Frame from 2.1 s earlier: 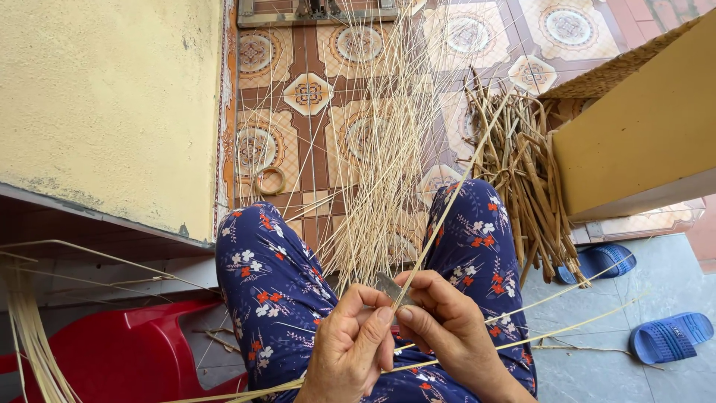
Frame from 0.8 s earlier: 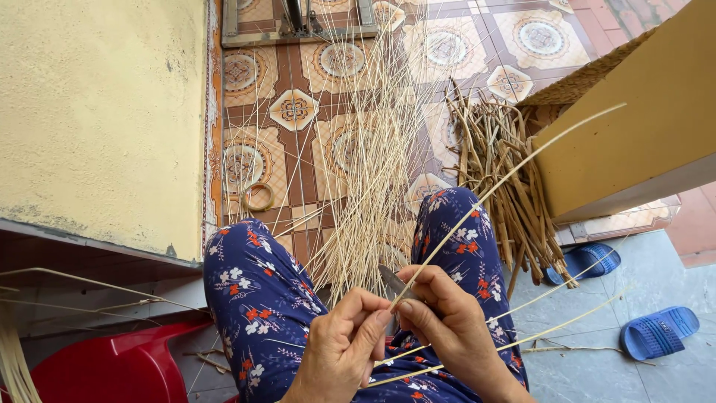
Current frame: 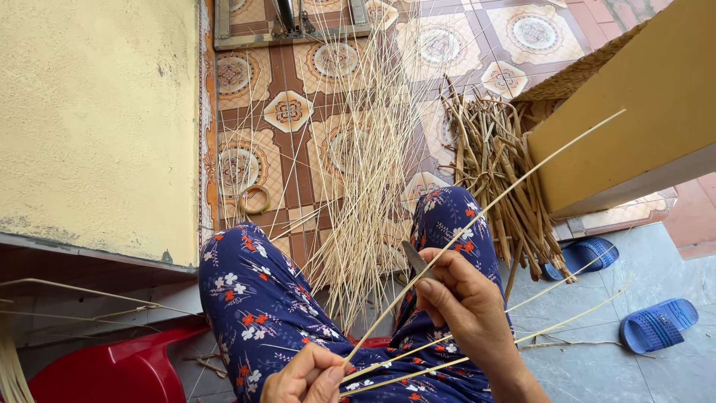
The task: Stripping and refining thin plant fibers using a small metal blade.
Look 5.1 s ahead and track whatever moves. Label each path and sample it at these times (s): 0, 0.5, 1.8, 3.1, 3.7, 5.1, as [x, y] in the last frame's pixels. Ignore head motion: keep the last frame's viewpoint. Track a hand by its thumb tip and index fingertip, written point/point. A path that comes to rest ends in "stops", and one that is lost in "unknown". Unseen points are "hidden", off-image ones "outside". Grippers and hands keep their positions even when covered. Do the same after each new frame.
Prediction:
small knife with black handle: [423, 270] [401, 280] [432, 260] [398, 277] [327, 334] [383, 242]
long thin pale fiber strip: [434, 261] [424, 258] [412, 274] [391, 266] [294, 371] [349, 250]
left hand: [337, 365]/[339, 367] [356, 337]/[368, 320] [345, 348]/[349, 347] [352, 357]/[348, 316] [331, 99]/[358, 97] [336, 265]/[336, 263]
right hand: [424, 282]/[418, 259] [406, 292]/[401, 271] [433, 273]/[425, 253] [380, 227]/[373, 234] [313, 336]/[296, 346] [366, 245]/[358, 237]

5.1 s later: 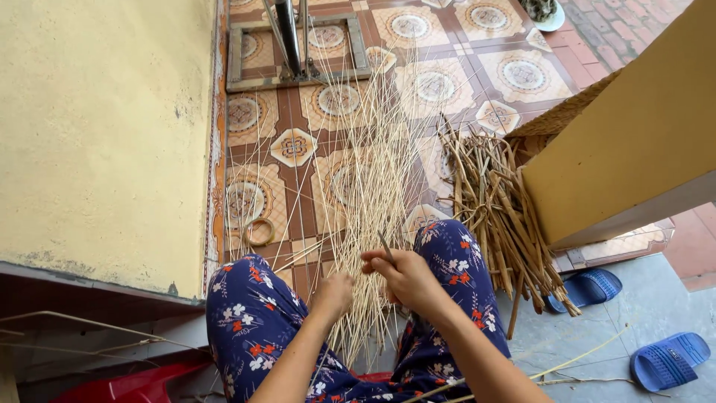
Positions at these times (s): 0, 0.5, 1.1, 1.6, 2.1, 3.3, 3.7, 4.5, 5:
small knife with black handle: [392, 260] [390, 379] [440, 244] [427, 264] hidden [455, 280] [379, 317] [399, 293] [404, 298]
long thin pale fiber strip: [442, 388] [395, 383] [401, 243] [315, 309] [320, 257] [294, 300] [364, 287] [379, 285] [384, 265]
left hand: [345, 285]/[345, 283] [276, 224]/[271, 216] [225, 261]/[230, 264] [327, 286]/[344, 276] [319, 242]/[323, 231] [297, 281]/[320, 279] [373, 235]/[386, 229] [386, 298]/[387, 275] [387, 275]/[382, 251]
right hand: [375, 263]/[367, 255] [401, 391]/[407, 384] [428, 243]/[426, 238] [423, 266]/[415, 241] unknown

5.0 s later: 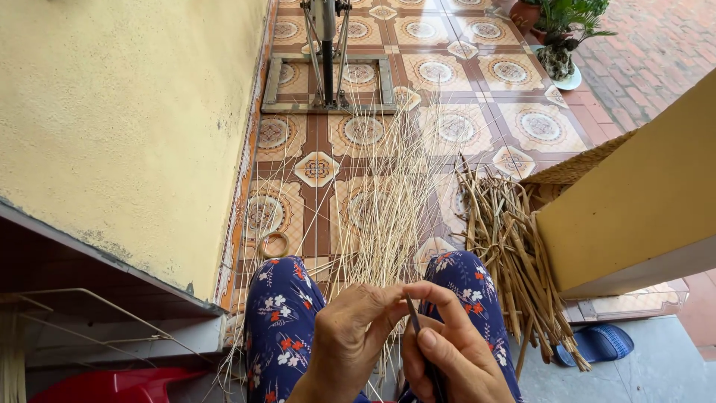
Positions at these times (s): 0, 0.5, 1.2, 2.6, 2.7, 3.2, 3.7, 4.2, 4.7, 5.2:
left hand: [404, 307]/[404, 284] [402, 312]/[404, 289] [403, 306]/[408, 289] [413, 322]/[418, 291] [412, 322]/[416, 293] [414, 321]/[419, 292] [408, 319]/[412, 291] [412, 320]/[414, 293] [413, 322]/[418, 298] [408, 319]/[420, 300]
right hand: [429, 326]/[410, 286] [422, 332]/[406, 298] [425, 324]/[409, 298] [435, 330]/[416, 298] [435, 329]/[416, 299] [435, 329]/[419, 299] [428, 338]/[414, 299] [431, 337]/[417, 298] [432, 335]/[418, 307] [431, 327]/[420, 308]

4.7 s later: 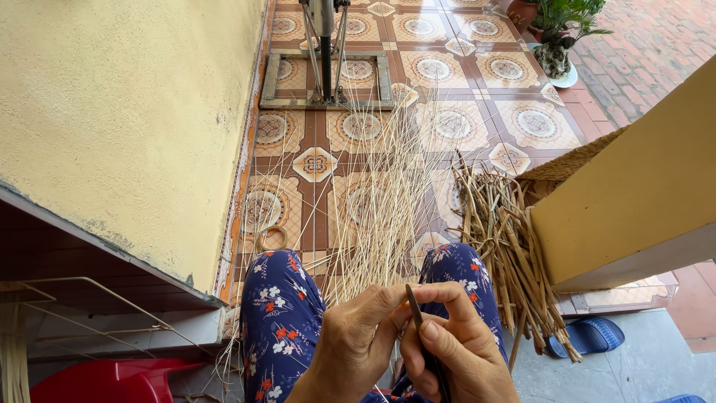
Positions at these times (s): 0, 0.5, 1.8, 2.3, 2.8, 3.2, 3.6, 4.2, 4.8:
small knife with black handle: [421, 328] [420, 325] [399, 307] [411, 301] [424, 287] [401, 308] [416, 300] [430, 278] [414, 286]
long thin pale fiber strip: [404, 298] [403, 295] [397, 298] [411, 300] [421, 293] [396, 317] [412, 305] [421, 295] [404, 299]
left hand: [410, 310]/[415, 286] [405, 307]/[417, 288] [367, 293]/[370, 316] [389, 340]/[394, 356] [362, 387]/outside [368, 337]/[388, 344] [373, 361]/[374, 373] [345, 393]/[348, 399] [395, 310]/[404, 323]
right hand: [429, 323]/[415, 296] [428, 315]/[417, 297] [397, 317]/[409, 288] [413, 314]/[414, 291] [423, 300]/[419, 282] [404, 319]/[403, 297] [414, 311]/[412, 290] [433, 290]/[431, 272] [414, 299]/[413, 279]

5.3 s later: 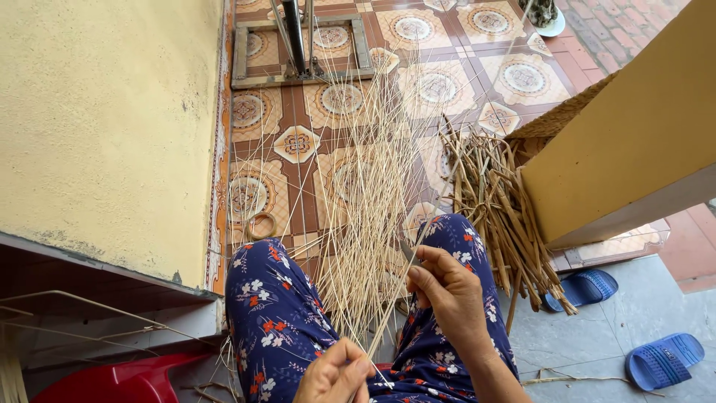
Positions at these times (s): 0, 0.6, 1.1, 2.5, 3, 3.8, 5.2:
small knife with black handle: [413, 259] [393, 274] [411, 258] [389, 291] [399, 278] [449, 294] [404, 310]
long thin pale fiber strip: [403, 278] [386, 286] [400, 276] [387, 293] [395, 285] [392, 286] [348, 266]
left hand: [363, 362]/[365, 373] [366, 311]/[385, 321] [359, 351]/[362, 361] [366, 329]/[373, 332] [368, 325]/[380, 322] [340, 340]/[348, 345] [346, 241]/[346, 237]
right hand: [414, 269]/[413, 251] [394, 286]/[392, 269] [412, 270]/[411, 252] [392, 297]/[388, 280] [400, 287]/[397, 272] [440, 247]/[432, 234] [373, 294]/[367, 304]

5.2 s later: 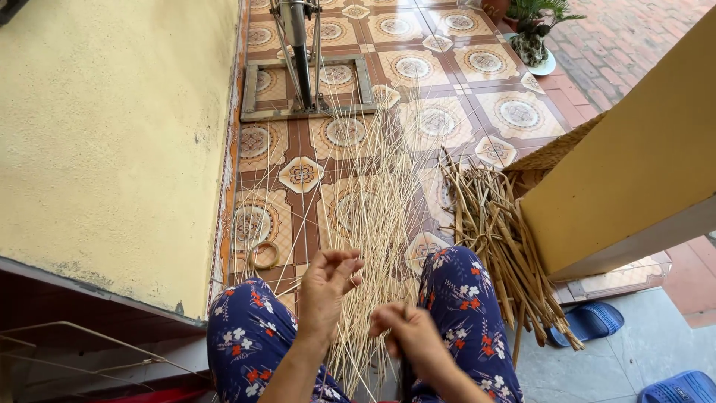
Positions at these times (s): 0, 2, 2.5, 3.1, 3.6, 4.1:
small knife with black handle: [407, 330] [376, 326] [398, 343] [423, 308] [399, 348] [408, 338]
long thin pale fiber strip: [352, 285] [283, 34] hidden hidden [406, 355] [385, 356]
left hand: [350, 260]/[351, 257] outside outside [160, 229]/[240, 235] [397, 348]/[400, 340] [336, 369]/[326, 356]
right hand: [377, 313]/[371, 324] [367, 320]/[342, 316] [392, 372]/[385, 370] [426, 261]/[403, 264] [380, 302]/[373, 294] [391, 307]/[386, 307]

